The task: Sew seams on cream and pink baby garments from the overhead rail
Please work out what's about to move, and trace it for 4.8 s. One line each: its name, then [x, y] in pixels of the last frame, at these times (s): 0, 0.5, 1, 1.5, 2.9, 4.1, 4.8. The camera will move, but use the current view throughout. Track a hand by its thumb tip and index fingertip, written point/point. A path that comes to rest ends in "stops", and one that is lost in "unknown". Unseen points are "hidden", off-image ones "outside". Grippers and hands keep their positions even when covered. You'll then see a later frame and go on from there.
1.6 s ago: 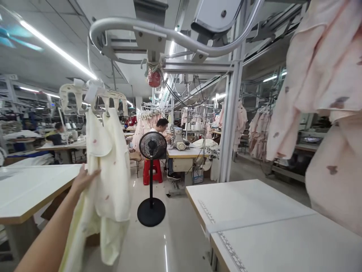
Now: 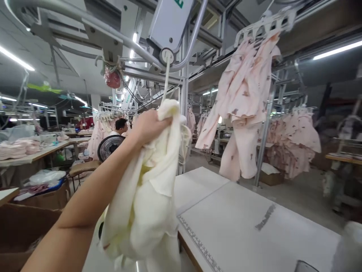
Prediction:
cream baby top: [148, 193] [253, 240] hidden outside outside outside outside
white plastic clip hanger: [182, 134] [162, 133] [162, 133] hidden hidden hidden hidden
left hand: [173, 120]/[165, 126] [246, 167]/[255, 164] unknown

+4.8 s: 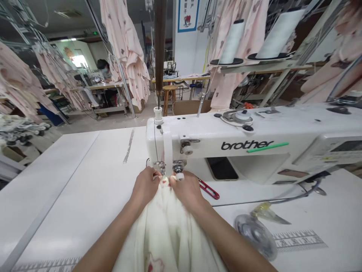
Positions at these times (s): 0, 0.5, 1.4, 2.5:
cream baby top: [164, 230] [165, 242] [165, 235] [164, 196]
left hand: [156, 177]/[159, 178] [157, 174]/[159, 177] [156, 172]/[157, 171] [155, 174]/[156, 175]
right hand: [177, 180]/[174, 181] [175, 175]/[173, 179] [171, 173]/[170, 177] unknown

